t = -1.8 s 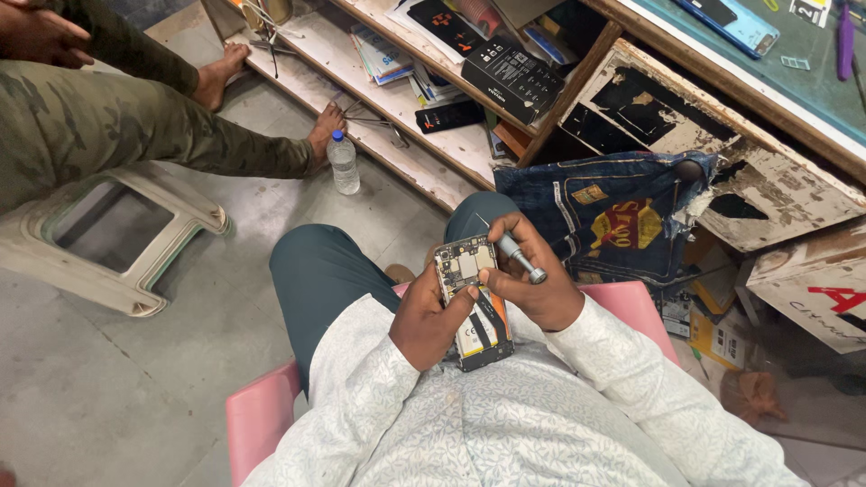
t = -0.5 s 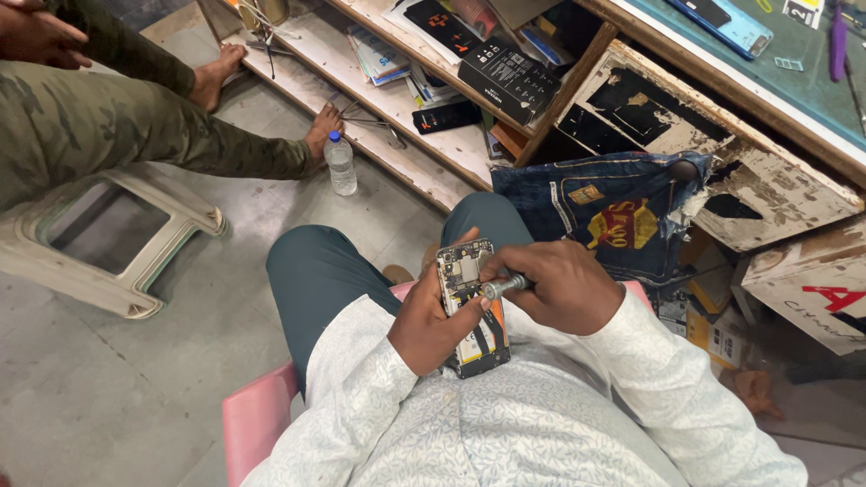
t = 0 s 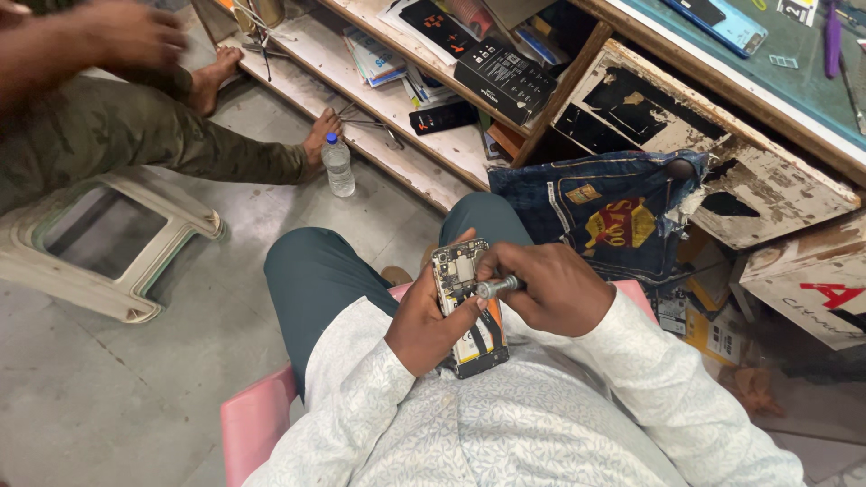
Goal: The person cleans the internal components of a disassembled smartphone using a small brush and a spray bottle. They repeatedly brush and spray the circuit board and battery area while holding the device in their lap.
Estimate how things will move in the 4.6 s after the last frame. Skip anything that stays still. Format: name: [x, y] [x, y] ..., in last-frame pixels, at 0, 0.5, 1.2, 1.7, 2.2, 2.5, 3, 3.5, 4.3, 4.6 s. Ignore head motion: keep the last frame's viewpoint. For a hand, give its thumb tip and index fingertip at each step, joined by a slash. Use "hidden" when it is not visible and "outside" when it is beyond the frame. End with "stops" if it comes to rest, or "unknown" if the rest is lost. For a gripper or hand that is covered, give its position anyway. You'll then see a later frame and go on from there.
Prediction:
silver precision screwdriver: [499, 285] [505, 292] [499, 284] [495, 283] [502, 279] [494, 289] [491, 292] [489, 285] [510, 257] [513, 254]
left hand: [484, 302]/[471, 237] [477, 293]/[466, 236] [466, 294]/[467, 242] [466, 291]/[469, 245] [464, 291]/[470, 243] [464, 298]/[475, 249] [461, 300]/[468, 244] [458, 301]/[469, 259] [475, 301]/[469, 251] [478, 300]/[474, 251]
right hand: [502, 294]/[490, 273] [488, 295]/[468, 285] [494, 297]/[479, 275] [492, 296]/[478, 275] [478, 290]/[476, 275] [492, 299]/[473, 280] [490, 302]/[469, 280] [481, 295]/[472, 272] [495, 264]/[476, 233] [486, 259]/[479, 239]

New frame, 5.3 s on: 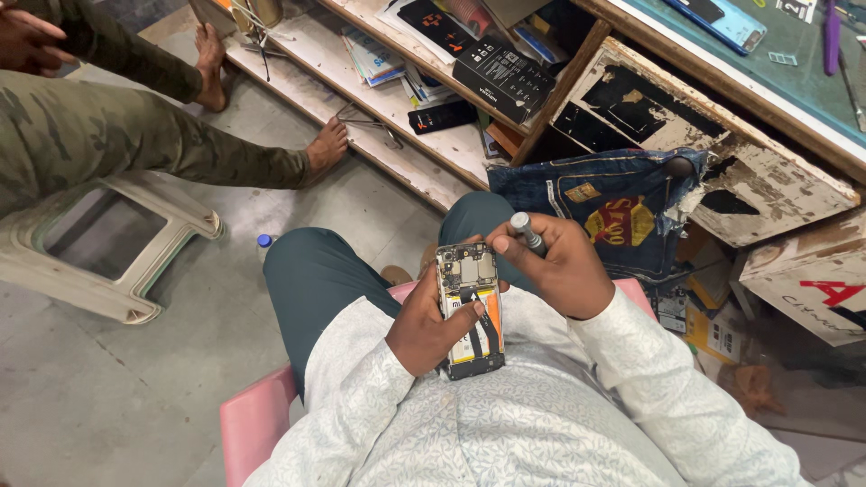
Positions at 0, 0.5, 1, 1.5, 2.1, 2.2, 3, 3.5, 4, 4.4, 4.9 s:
disassembled smartphone: [470, 310] [468, 310] [484, 309] [613, 363] [590, 387] [584, 389] [586, 390] [590, 393] [593, 391] [588, 388] [580, 386]
silver precision screwdriver: [528, 234] [530, 230] [592, 220] [758, 342] [706, 326] [682, 329] [648, 348] [649, 343] [658, 337] [660, 329] [663, 324]
phone circuit board: [467, 266] [466, 265] [486, 264] [631, 319] [609, 349] [602, 351] [599, 349] [603, 351] [616, 351] [614, 345] [609, 340]
left hand: [481, 306]/[476, 242] [479, 306]/[453, 233] [490, 305]/[478, 233] [621, 367]/[633, 282] [598, 388]/[616, 317] [593, 388]/[610, 312] [586, 391]/[602, 302] [590, 394]/[606, 305] [604, 393]/[625, 328] [599, 384]/[614, 328] [604, 386]/[604, 331]
right hand: [497, 243]/[491, 248] [499, 241]/[491, 245] [559, 226]/[546, 229] [714, 328]/[693, 323] [678, 320]/[662, 302] [660, 327]/[645, 309] [640, 353]/[619, 322] [628, 350]/[632, 335] [632, 344]/[627, 330] [630, 339]/[628, 322] [631, 336]/[629, 317]

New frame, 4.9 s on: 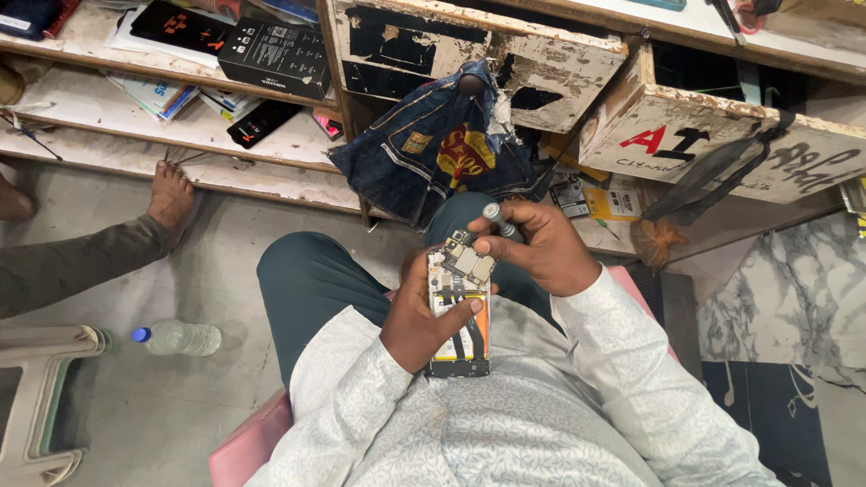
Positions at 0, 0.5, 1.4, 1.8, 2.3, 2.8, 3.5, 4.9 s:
disassembled smartphone: [459, 313] [457, 310] [428, 295] [417, 290] [414, 288] [420, 287] stops
silver precision screwdriver: [502, 222] [501, 222] [461, 272] [437, 335] [474, 317] [525, 262] [505, 245] [502, 250]
phone circuit board: [465, 260] [463, 258] [443, 265] [421, 281] [414, 292] [424, 292] [428, 294] [431, 295]
left hand: [478, 302]/[461, 253] [480, 305]/[459, 260] [410, 264]/[429, 230] [381, 244]/[436, 248] [351, 250]/[413, 228] [332, 254]/[429, 235] [345, 253]/[432, 226] [356, 248]/[448, 260]
right hand: [480, 247]/[474, 230] [476, 247]/[471, 230] [465, 280]/[449, 262] [445, 315]/[429, 311] [438, 315]/[446, 297] [566, 205]/[510, 249] [522, 217]/[489, 242] [471, 259]/[468, 264]

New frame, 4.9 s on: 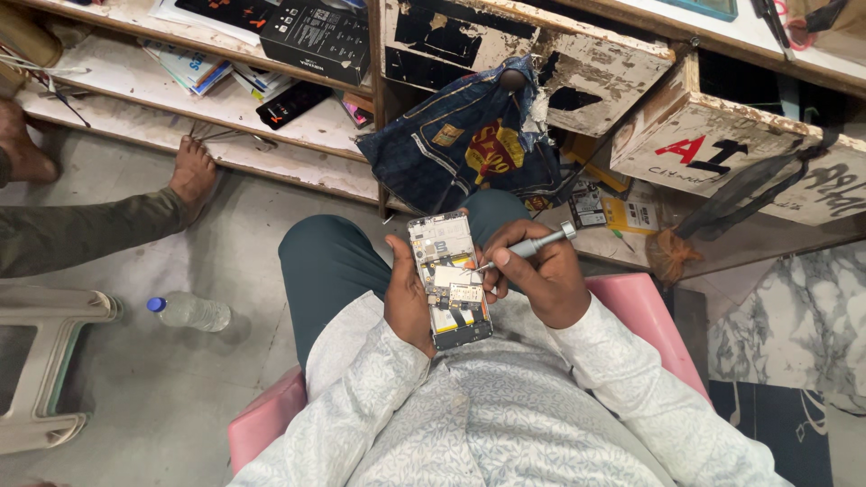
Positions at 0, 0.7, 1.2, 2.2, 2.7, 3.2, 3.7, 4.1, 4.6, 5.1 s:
silver precision screwdriver: [530, 246] [531, 245] [537, 242] [521, 255] [516, 251] [518, 253] [539, 229] [538, 234] [543, 234] [536, 232]
left hand: [383, 234]/[476, 253] [382, 235]/[470, 233] [381, 233]/[469, 229] [376, 240]/[455, 232] [369, 237]/[452, 242] [361, 238]/[447, 222] [356, 242]/[449, 215] [356, 244]/[452, 218] [359, 244]/[449, 218] [364, 245]/[442, 216]
right hand: [499, 254]/[495, 259] [501, 251]/[496, 253] [506, 248]/[500, 258] [485, 268]/[486, 272] [481, 265]/[478, 265] [487, 262]/[481, 263] [515, 235]/[504, 226] [509, 240]/[499, 241] [524, 236]/[508, 237] [507, 241]/[504, 232]

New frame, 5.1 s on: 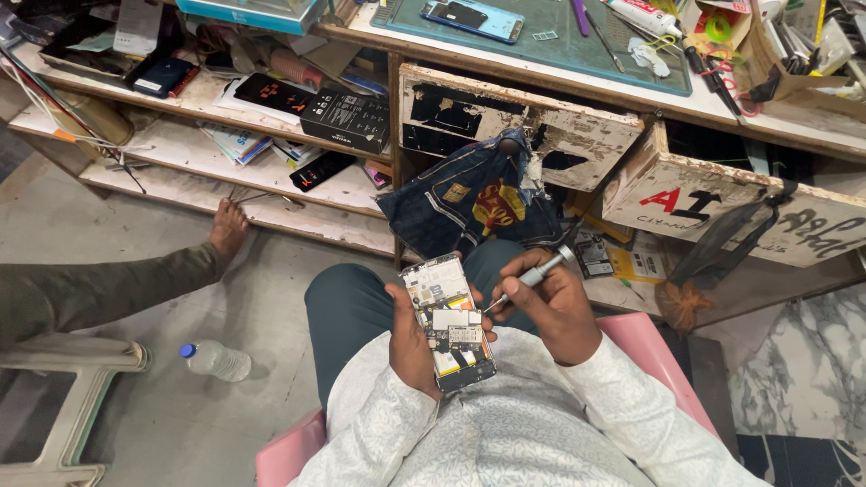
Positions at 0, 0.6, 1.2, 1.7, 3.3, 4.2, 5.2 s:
disassembled smartphone: [449, 322] [463, 335] [461, 333] [460, 333] [454, 326] stops
silver precision screwdriver: [534, 275] [693, 70] [706, 74] [703, 73] hidden [705, 90] [705, 90]
phone circuit board: [455, 327] [468, 339] [465, 337] [464, 336] [460, 331] stops
purple toothbrush: [580, 14] [580, 14] [580, 14] [580, 14] hidden [521, 289] [493, 319]
left hand: [384, 288]/[451, 262] [400, 290]/[475, 274] [397, 288]/[473, 272] [394, 288]/[472, 272] [396, 287]/[466, 268] [388, 286]/[456, 266] [390, 289]/[457, 269]
right hand: [509, 283]/[507, 276] [681, 93]/[682, 87] [713, 94]/[726, 81] [711, 90]/[728, 83] [676, 32]/[682, 19] [536, 294]/[544, 294] [516, 327]/[537, 321]

